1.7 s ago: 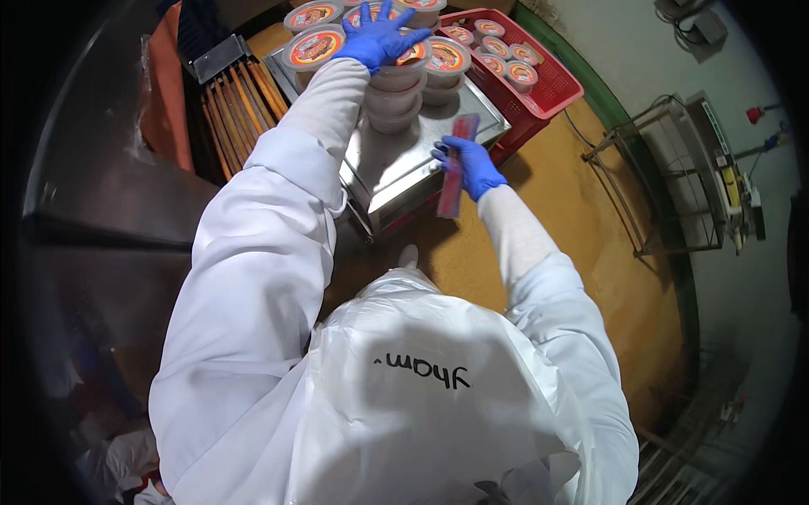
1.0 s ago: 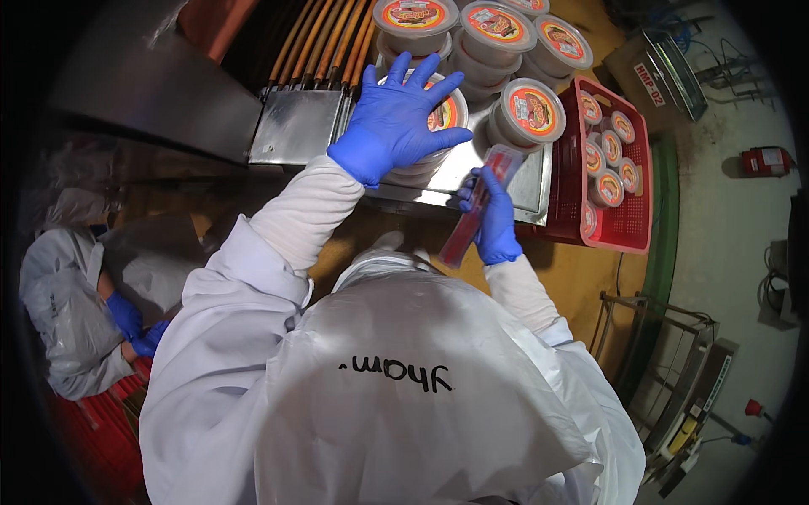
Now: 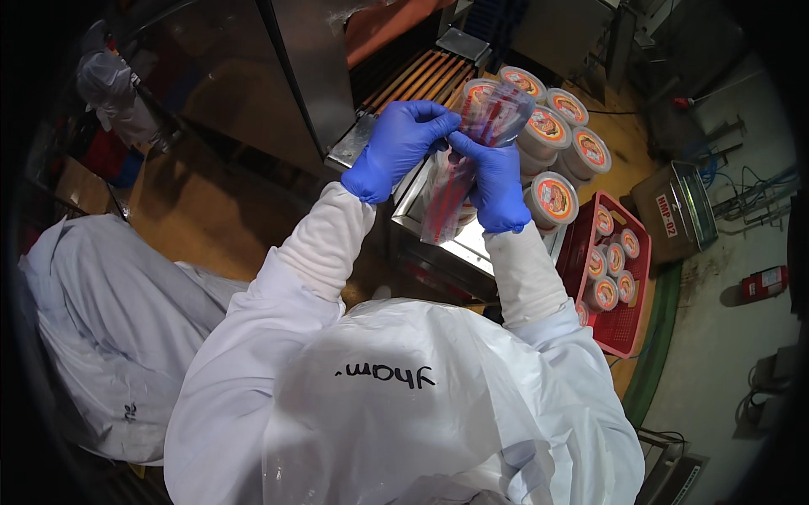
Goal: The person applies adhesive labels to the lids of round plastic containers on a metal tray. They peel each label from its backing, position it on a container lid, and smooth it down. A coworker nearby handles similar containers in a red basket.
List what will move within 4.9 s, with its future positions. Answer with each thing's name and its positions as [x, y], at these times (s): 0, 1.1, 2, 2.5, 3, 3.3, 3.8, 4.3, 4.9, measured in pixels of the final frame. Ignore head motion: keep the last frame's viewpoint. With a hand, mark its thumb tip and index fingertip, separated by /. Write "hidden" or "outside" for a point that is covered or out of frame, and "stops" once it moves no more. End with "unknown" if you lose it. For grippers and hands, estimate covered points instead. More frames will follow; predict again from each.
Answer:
bundle of clear red-printed seal strips: [473, 154] hidden [470, 300] [486, 288] [486, 373] [513, 412] [541, 345] [450, 338] [466, 329]
left hand: [459, 122]/[459, 124] [444, 297]/[440, 301] [404, 272]/[404, 277] [395, 290]/[392, 294] [474, 355]/[525, 338] [496, 377]/[503, 377] [516, 350]/[512, 348] [452, 344]/[451, 350] [445, 334]/[452, 332]
right hand: [458, 135]/[460, 128] [539, 312]/[543, 316] [495, 307]/[503, 315] [500, 306]/[493, 306] [480, 339]/[480, 350] [558, 419]/[511, 388] [527, 425]/[518, 404] [449, 395]/[437, 382] [471, 312]/[480, 314]

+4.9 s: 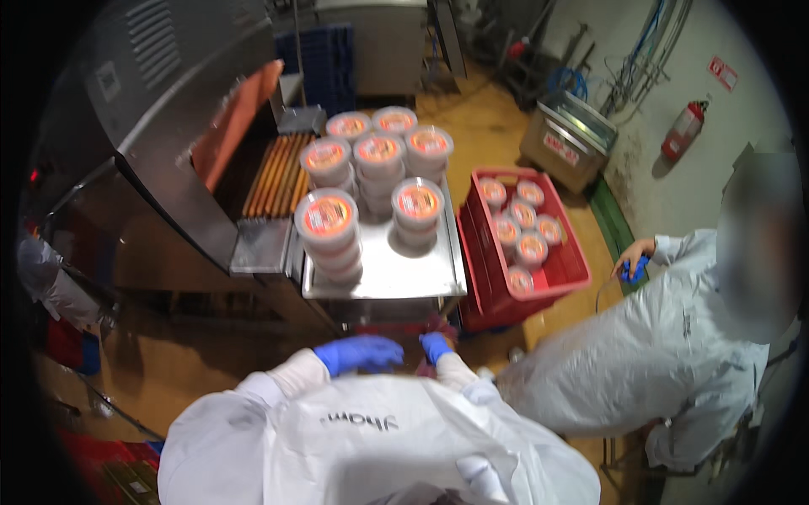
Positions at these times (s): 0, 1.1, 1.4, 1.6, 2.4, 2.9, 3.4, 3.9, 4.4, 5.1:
bundle of clear red-printed seal strips: [430, 347] [464, 268] [455, 268] [446, 264] [489, 278] [417, 316] [407, 257] [375, 223] [390, 205] [375, 190]
left hand: [394, 353]/[403, 351] [405, 234]/[406, 227] [430, 251]/[431, 247] [428, 247]/[432, 246] [459, 311]/[465, 300] [410, 265]/[421, 258] [369, 223]/[357, 185] [345, 181]/[352, 183] [302, 211]/[309, 194] [334, 189]/[333, 189]
right hand: [424, 331]/[435, 328] [453, 259]/[453, 255] [435, 261]/[438, 256] [427, 262]/[432, 254] [477, 280]/[469, 256] [424, 286]/[401, 269] [416, 230]/[397, 232] [367, 204]/[373, 196] [371, 211]/[382, 202] [364, 193]/[372, 192]

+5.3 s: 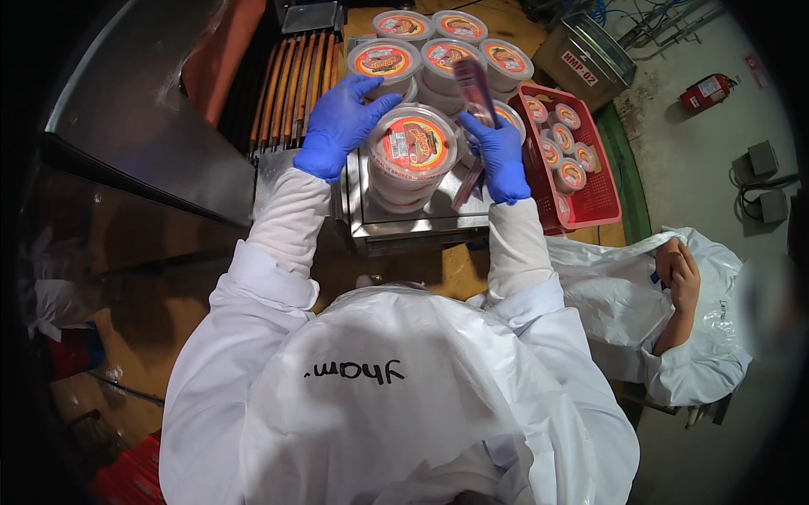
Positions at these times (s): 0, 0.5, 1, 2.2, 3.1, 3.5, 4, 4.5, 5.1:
bundle of clear red-printed seal strips: [475, 116] [419, 165] [496, 230] [494, 221] [492, 241] [491, 178] [437, 131] [434, 131] [497, 183]
round plastic tub with orange label: [413, 144] [409, 129] [416, 133] [261, 101] hidden hidden hidden hidden hidden
round plastic tub with orange label: [404, 186] [404, 186] [404, 186] [404, 186] [404, 186] [412, 169] stops
left hand: [393, 108]/[382, 87] [378, 163]/[390, 150] [384, 175]/[401, 149] [373, 118]/[360, 105] [451, 165]/[442, 143] [420, 157]/[408, 125] [404, 137]/[398, 140] [419, 157]/[404, 132] [481, 152]/[471, 138]
right hand: [470, 120]/[477, 116] [426, 178]/[444, 149] [532, 190]/[515, 186] [492, 192]/[500, 182] [481, 225]/[487, 214] [471, 165]/[484, 158] [445, 161]/[454, 137] [442, 158]/[452, 137] [488, 167]/[487, 161]

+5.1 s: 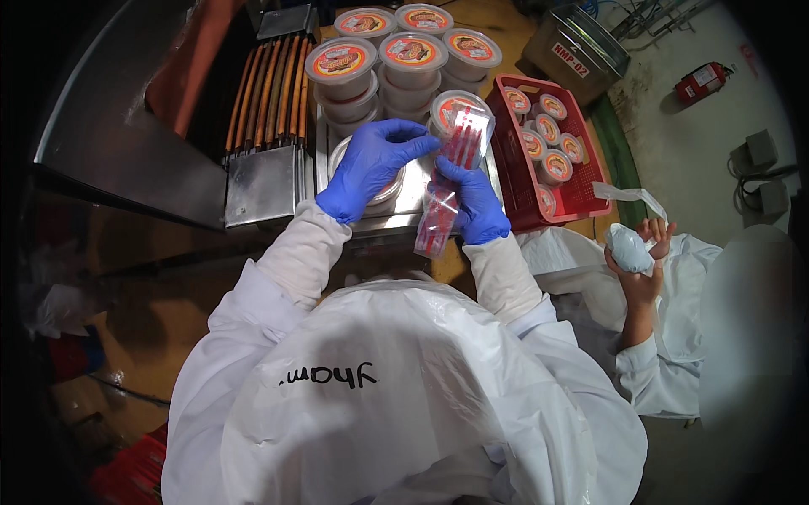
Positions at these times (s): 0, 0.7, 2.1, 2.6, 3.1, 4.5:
bundle of clear red-printed seal strips: [453, 174] [437, 154] [406, 127] [416, 134] [447, 170] [471, 164]
round plastic tub with orange label: [367, 170] [367, 170] [367, 170] [367, 170] [365, 168] [235, 113]
round plastic tub with orange label: [363, 203] [363, 203] hidden hidden hidden [375, 184]
left hand: [428, 144]/[421, 131] [327, 172]/[320, 151] [358, 140]/[354, 141] [375, 208]/[370, 191] [362, 202]/[366, 195] [403, 214]/[396, 150]
right hand: [441, 159]/[442, 152] [409, 168]/[422, 154] [392, 147]/[397, 141] [393, 153]/[401, 145] [436, 151]/[436, 154] [460, 154]/[463, 153]

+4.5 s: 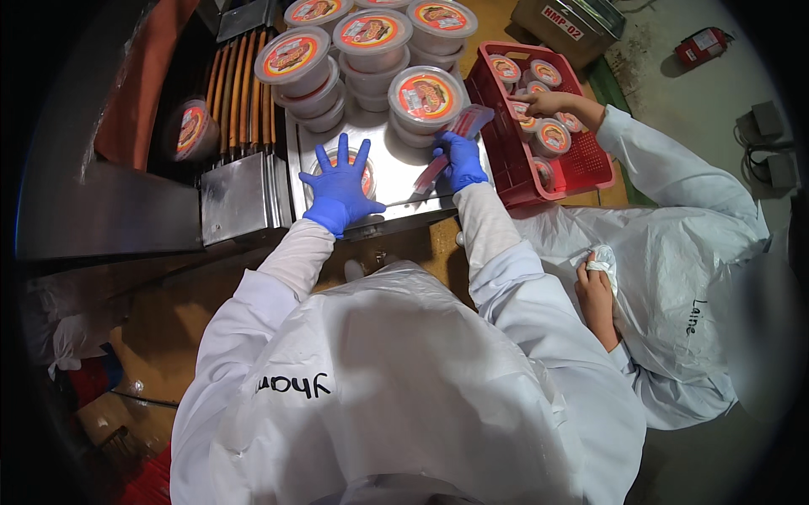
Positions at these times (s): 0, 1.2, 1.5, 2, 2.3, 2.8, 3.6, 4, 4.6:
bundle of clear red-printed seal strips: [453, 145] [460, 200] [431, 203] [420, 168] [362, 106] [353, 107] [451, 155] [444, 194] [436, 212]
round plastic tub with orange label: [344, 179] [351, 218] stops
round plastic tub with orange label: [425, 98] [425, 98] [425, 98] [425, 98] [425, 98] [425, 98] [324, 171] [322, 176] [208, 130]
left hand: [376, 208]/[364, 139] [378, 176]/[352, 135] [389, 168]/[387, 155] [262, 247]/[263, 194] [269, 155]/[269, 136] [287, 143]/[288, 143] [314, 239]/[319, 214] [314, 217]/[321, 211] [216, 152]/[215, 138]
right hand: [440, 135]/[444, 133] [447, 167]/[449, 153] [409, 172]/[417, 147] [396, 198]/[404, 167] [351, 133]/[360, 116] [350, 131]/[355, 119] [443, 122]/[434, 123] [447, 143]/[427, 149] [446, 171]/[419, 168]

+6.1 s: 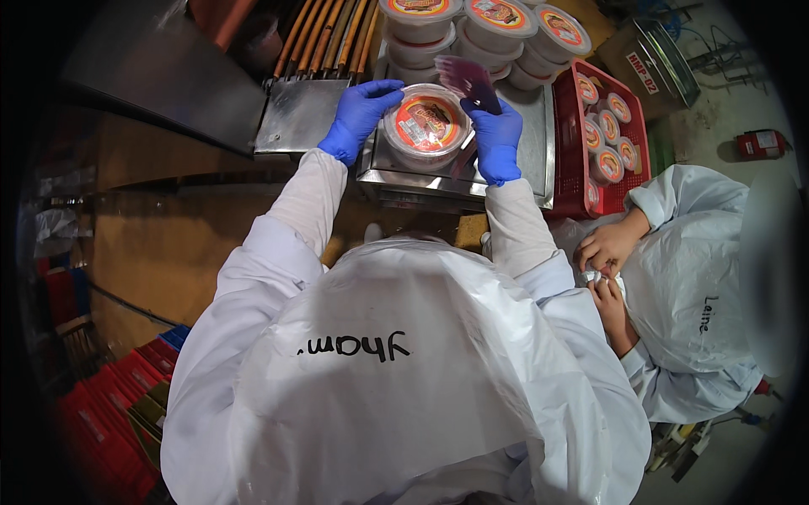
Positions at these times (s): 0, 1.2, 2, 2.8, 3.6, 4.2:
bundle of clear red-printed seal strips: [468, 86] [495, 189] [468, 181] [494, 170] [535, 144] [523, 128]
round plastic tub with orange label: [427, 124] [417, 142] [428, 133] [343, 45] [320, 47] [320, 47]
left hand: [400, 96]/[400, 86] [372, 129]/[382, 125] [406, 149]/[421, 134] [350, 77]/[342, 37] [469, 103]/[483, 116] [453, 120]/[452, 111]
right hand: [466, 106]/[473, 97] [490, 157]/[490, 153] [460, 158]/[462, 154] [495, 144]/[487, 141] [513, 151]/[523, 129] [500, 139]/[505, 135]

